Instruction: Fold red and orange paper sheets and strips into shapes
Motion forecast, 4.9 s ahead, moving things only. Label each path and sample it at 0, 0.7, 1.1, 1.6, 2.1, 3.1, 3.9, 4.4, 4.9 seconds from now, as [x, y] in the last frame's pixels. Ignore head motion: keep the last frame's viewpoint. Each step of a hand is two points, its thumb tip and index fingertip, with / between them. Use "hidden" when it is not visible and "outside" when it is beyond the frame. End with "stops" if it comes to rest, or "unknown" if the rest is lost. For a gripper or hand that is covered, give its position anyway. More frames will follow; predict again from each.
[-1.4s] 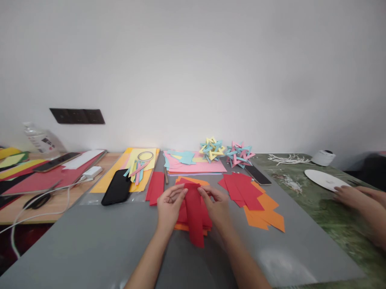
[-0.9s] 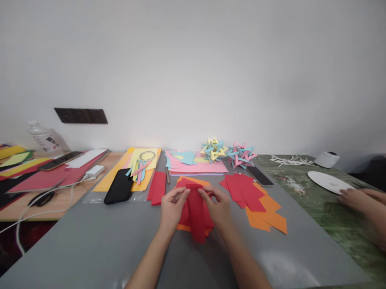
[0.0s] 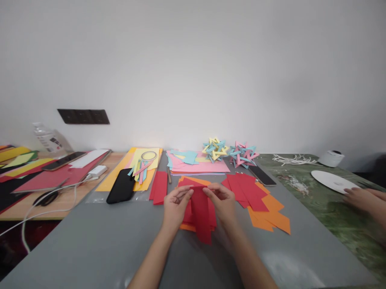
folded red paper strip: [201, 213] [203, 217] [203, 215] [205, 217] [202, 219] [203, 212] [199, 210] [202, 200] [195, 196]
left hand: [193, 192]/[191, 188] [193, 193]/[191, 189] [193, 192]/[191, 188] [193, 192]/[192, 188] [191, 191]/[191, 189] [197, 195]/[195, 193] [194, 194]/[192, 194] [195, 195]/[193, 196] [192, 194]/[190, 195]
right hand: [205, 191]/[207, 191] [208, 190]/[207, 190] [209, 189]/[208, 188] [208, 189]/[208, 189] [206, 190]/[205, 189] [210, 188]/[209, 186] [204, 189]/[201, 192] [205, 190]/[203, 193] [200, 193]/[198, 194]

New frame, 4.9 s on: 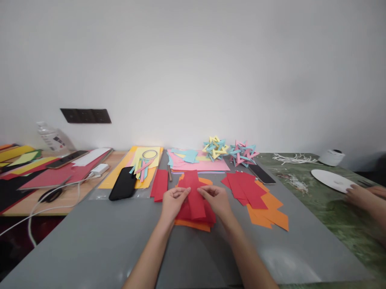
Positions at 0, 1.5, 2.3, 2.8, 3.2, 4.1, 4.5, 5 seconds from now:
folded red paper strip: [194, 193] [193, 182] [192, 178] [191, 175] [190, 170] [193, 202] [193, 199] [191, 200]
left hand: [192, 191]/[189, 192] [194, 193]/[191, 198] [194, 192]/[192, 197] [193, 193]/[189, 193] [188, 189]/[185, 185] [190, 190]/[188, 186] [188, 188]/[188, 182] [191, 190]/[189, 181]

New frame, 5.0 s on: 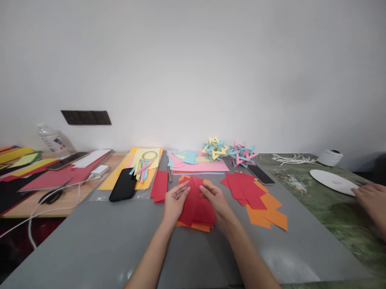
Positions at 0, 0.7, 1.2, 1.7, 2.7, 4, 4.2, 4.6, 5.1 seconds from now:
folded red paper strip: [191, 201] [193, 202] [191, 205] [192, 206] [192, 209] [193, 210] [195, 210] [196, 212] [193, 215]
right hand: [201, 188]/[199, 186] [202, 189]/[200, 190] [200, 190]/[200, 196] [199, 191]/[197, 192] [201, 189]/[202, 187] [200, 188]/[200, 186] [200, 188]/[200, 188] stops

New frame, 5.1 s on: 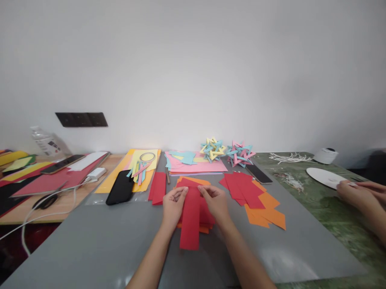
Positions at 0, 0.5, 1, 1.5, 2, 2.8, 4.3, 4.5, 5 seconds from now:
folded red paper strip: [191, 217] [190, 213] [192, 205] [194, 201] [192, 203] [194, 206] [195, 212] [196, 215] [195, 215]
right hand: [201, 188]/[198, 191] [194, 193]/[195, 200] [195, 194]/[194, 198] [197, 191]/[196, 196] [197, 191]/[196, 193] [202, 188]/[200, 184] [201, 188]/[201, 187] [200, 189]/[200, 189] [198, 190]/[196, 192]

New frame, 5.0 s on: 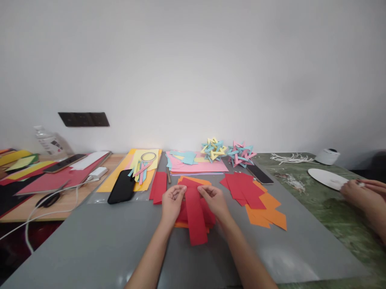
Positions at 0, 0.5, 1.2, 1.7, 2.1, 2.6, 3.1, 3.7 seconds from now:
folded red paper strip: [195, 214] [198, 206] [195, 196] [194, 191] [193, 186] [188, 183] [191, 180] [189, 174]
left hand: [186, 189]/[185, 188] [192, 194]/[190, 192] [191, 193]/[190, 195] [193, 195]/[191, 197] [192, 195]/[191, 197] [190, 191]/[189, 195] [193, 195]/[191, 197] [190, 193]/[188, 195]

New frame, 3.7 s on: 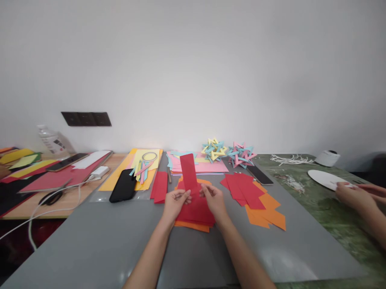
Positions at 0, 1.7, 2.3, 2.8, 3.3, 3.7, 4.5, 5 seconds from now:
folded red paper strip: [189, 174] [158, 188] stops
red paper sheet: [196, 207] [201, 197] [200, 197] [199, 180] [199, 176] [199, 173] [189, 176] [190, 180]
left hand: [190, 192]/[189, 195] [191, 190]/[194, 189] [186, 190]/[186, 198] [188, 175]/[189, 176] [192, 176]/[191, 170] [192, 176]/[190, 168] [188, 170]/[190, 170] [190, 171]/[192, 171]
right hand: [203, 187]/[200, 186] [210, 185]/[208, 185] [214, 181]/[209, 184] [213, 172]/[208, 174] [211, 173]/[207, 173] [210, 174]/[210, 168] [200, 182]/[199, 179] [194, 188]/[194, 188]

